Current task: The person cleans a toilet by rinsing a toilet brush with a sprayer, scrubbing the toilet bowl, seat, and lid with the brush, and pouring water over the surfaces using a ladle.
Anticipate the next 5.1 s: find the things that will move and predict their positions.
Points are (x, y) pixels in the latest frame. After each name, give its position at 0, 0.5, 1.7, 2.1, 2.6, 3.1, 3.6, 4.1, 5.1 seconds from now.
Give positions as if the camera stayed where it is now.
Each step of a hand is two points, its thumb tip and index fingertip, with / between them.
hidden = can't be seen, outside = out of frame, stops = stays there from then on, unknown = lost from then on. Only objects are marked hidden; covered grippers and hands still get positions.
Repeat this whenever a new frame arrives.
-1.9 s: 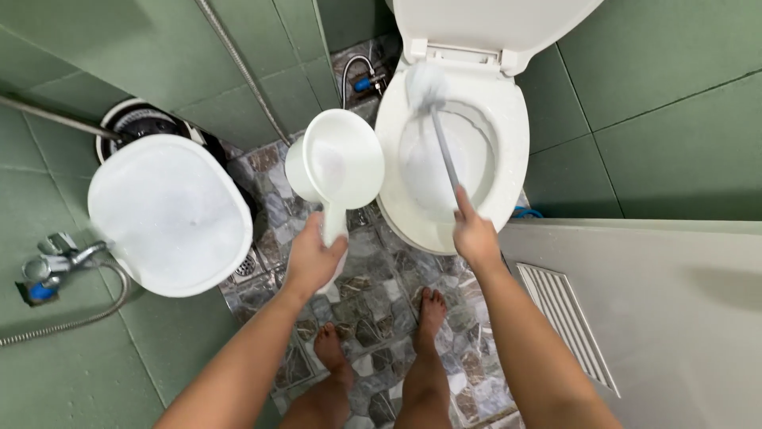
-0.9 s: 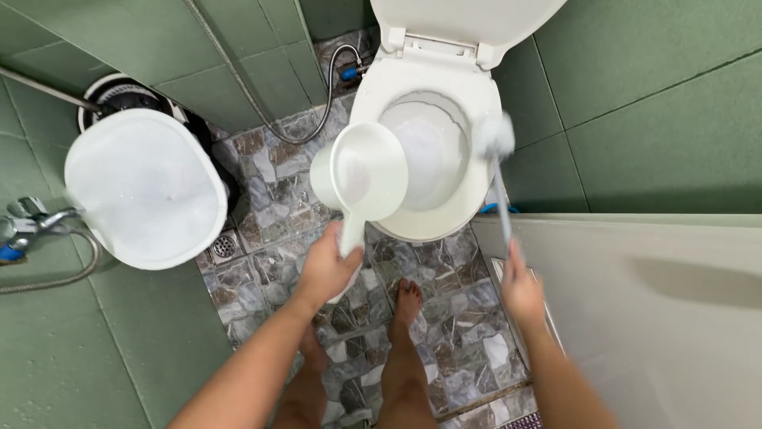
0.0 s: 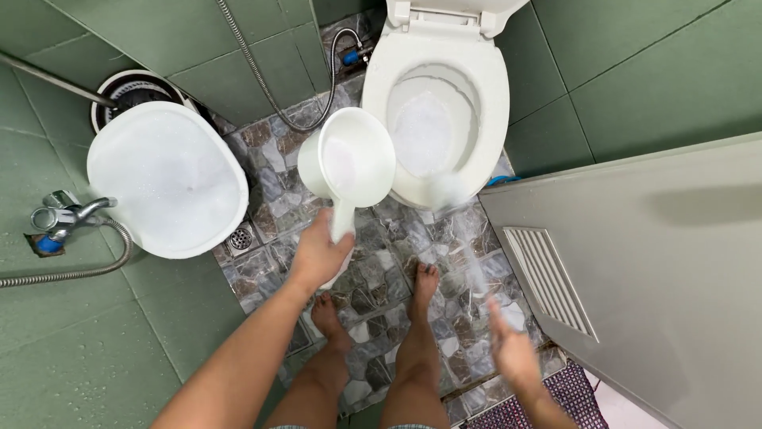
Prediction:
white plastic ladle: (349, 173) (319, 174) (340, 142) (333, 142) (343, 147) (368, 151) (385, 165) (376, 188) (324, 189)
toilet brush with grey handle: (473, 260) (424, 227) (470, 108) (443, 100) (414, 184) (516, 116) (512, 154) (485, 261) (399, 208)
left hand: (350, 234)/(338, 214) (321, 235)/(308, 216) (356, 202)/(342, 187) (348, 204)/(332, 188) (350, 209)/(336, 190) (366, 215)/(354, 195) (377, 228)/(368, 206) (365, 252)/(357, 227) (326, 257)/(315, 235)
right hand: (499, 319)/(499, 295) (454, 282)/(451, 259) (494, 168)/(492, 142) (475, 159)/(468, 129) (458, 238)/(450, 213) (526, 184)/(531, 166) (518, 228)/(523, 205) (493, 330)/(496, 303) (428, 258)/(424, 237)

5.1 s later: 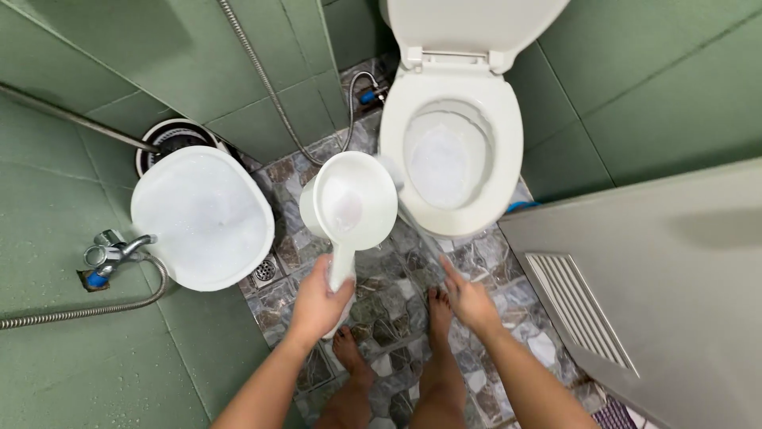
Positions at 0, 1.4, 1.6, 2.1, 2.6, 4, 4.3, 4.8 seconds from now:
white plastic ladle: (349, 216) (339, 197) (334, 195) (355, 205) (392, 216) (401, 177) (392, 169) (365, 173)
toilet brush with grey handle: (420, 231) (445, 165) (434, 236) (453, 282) (504, 270) (526, 200) (508, 231) (455, 149)
left hand: (351, 280)/(341, 259) (353, 256)/(339, 238) (348, 254)/(335, 237) (357, 266)/(346, 244) (388, 276)/(377, 253) (406, 231)/(393, 211) (397, 223)/(385, 205) (375, 230)/(361, 212)
right hand: (450, 281)/(446, 260) (458, 230)/(459, 209) (454, 291)/(454, 267) (476, 350)/(477, 323) (523, 332)/(525, 306) (537, 263)/(540, 238) (523, 281)/(526, 253) (466, 206)/(470, 182)

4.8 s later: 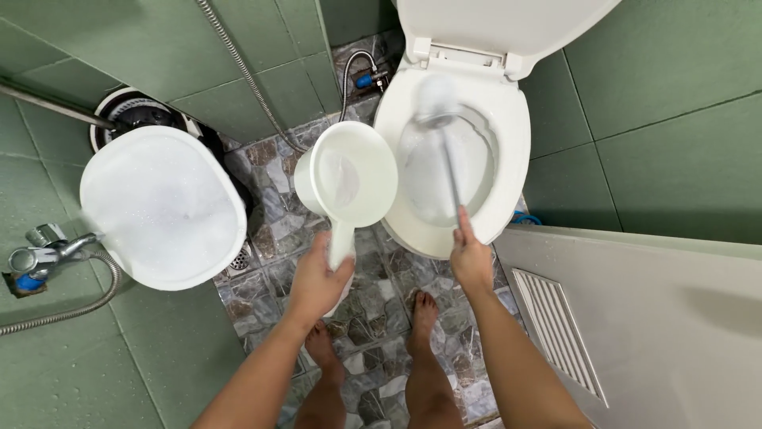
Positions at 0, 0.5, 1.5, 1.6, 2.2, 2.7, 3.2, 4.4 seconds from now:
white plastic ladle: (348, 191) (258, 225) (414, 208) (421, 203) (448, 188) (402, 186) (195, 191) (288, 42)
toilet brush with grey handle: (450, 167) (354, 181) (593, 243) (593, 235) (538, 193) (541, 133) stops
left hand: (352, 258)/(339, 233) (273, 293)/(260, 272) (407, 282)/(394, 257) (420, 275)/(407, 252) (452, 255)/(434, 233) (411, 245)/(402, 232) (181, 297)/(192, 286) (175, 288)/(181, 272)
right hand: (454, 231)/(462, 206) (376, 253)/(379, 223) (568, 273)/(566, 265) (575, 272)/(573, 258) (538, 201)/(525, 204) (472, 216)/(459, 211) (232, 245)/(232, 234) (317, 103)/(328, 109)

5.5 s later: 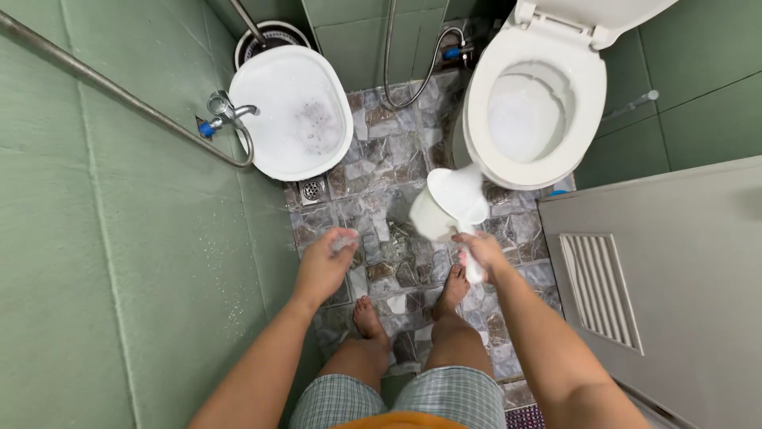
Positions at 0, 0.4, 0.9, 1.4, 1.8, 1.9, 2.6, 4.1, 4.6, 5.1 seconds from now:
white plastic ladle: (451, 210) (411, 230) (425, 159) (444, 256) (520, 277) (540, 254) (577, 362) (404, 123) outside outside
left hand: (354, 246)/(353, 237) (339, 233)/(340, 223) (320, 216)/(319, 209) (380, 219)/(383, 211) (469, 245)/(474, 233) (490, 252)/(497, 240) (527, 273)/(530, 262) (313, 174)/(303, 142) (257, 124)/(234, 89) (263, 59)/(252, 23)
right hand: (455, 239)/(456, 238) (416, 265)/(420, 254) (424, 190)/(425, 187) (456, 275)/(454, 277) (507, 287)/(508, 299) (527, 273)/(527, 279) (550, 364)/(550, 354) (416, 193)/(414, 159) (379, 92)/(349, 53) (401, 70)/(374, 30)

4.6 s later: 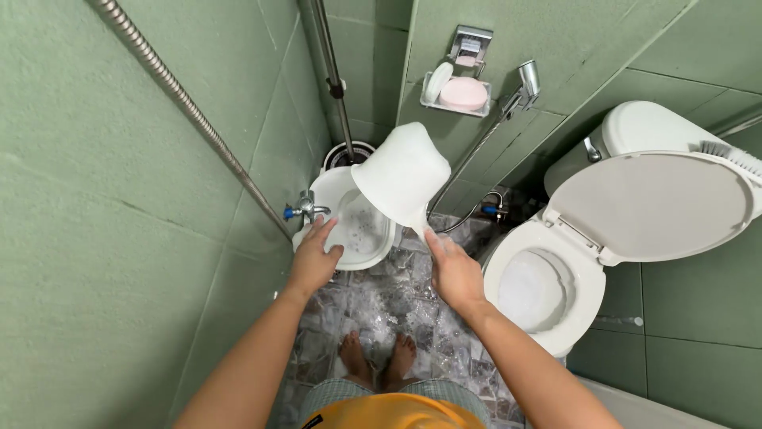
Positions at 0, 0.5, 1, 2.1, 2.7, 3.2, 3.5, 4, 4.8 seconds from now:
white plastic ladle: (402, 179) (434, 162) (487, 191) (501, 211) (347, 215) (354, 224) (385, 239) (492, 244) (506, 255)
toilet brush with grey handle: (613, 319) (613, 319) (613, 319) (613, 319) (613, 319) (613, 319) (613, 319) (563, 323) (585, 334)
left hand: (340, 249)/(335, 219) (364, 208)/(365, 182) (494, 221)/(493, 238) (499, 235)/(494, 243) (350, 250)/(346, 246) (343, 242)/(343, 244) (376, 262)/(373, 262) (478, 265)/(476, 266) (490, 261)/(491, 267)
right hand: (439, 263)/(427, 232) (459, 254)/(448, 219) (496, 242)/(493, 224) (583, 249)/(578, 241) (417, 270)/(415, 265) (425, 299)/(422, 294) (519, 299)/(521, 296) (570, 333)/(568, 336) (558, 355)/(554, 363)

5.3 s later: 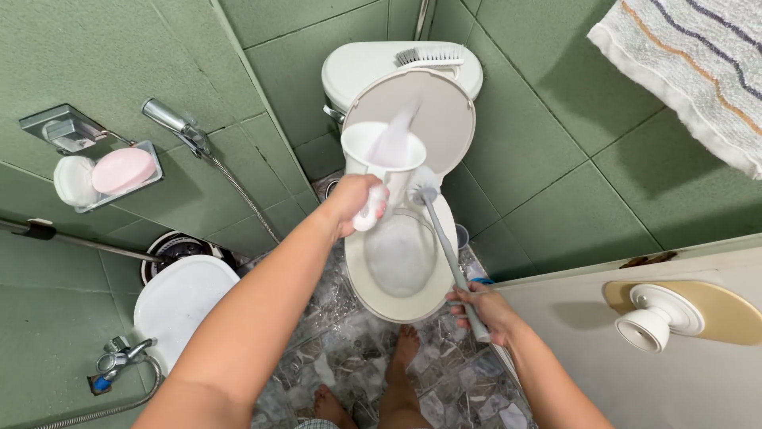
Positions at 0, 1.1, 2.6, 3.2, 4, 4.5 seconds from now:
white plastic ladle: (381, 163) (270, 213) (267, 214) (297, 206) (320, 203) (335, 207)
toilet brush with grey handle: (448, 250) (355, 174) (360, 175) (366, 206) (405, 190) (421, 203)
left hand: (376, 182)/(383, 189) (253, 257)/(265, 249) (256, 251)/(269, 244) (283, 245)/(295, 237) (306, 239)/(316, 229) (323, 244)/(333, 236)
right hand: (459, 286)/(453, 287) (379, 242)/(386, 217) (392, 252)/(390, 227) (394, 244)/(394, 227) (429, 246)/(427, 226) (443, 250)/(443, 231)

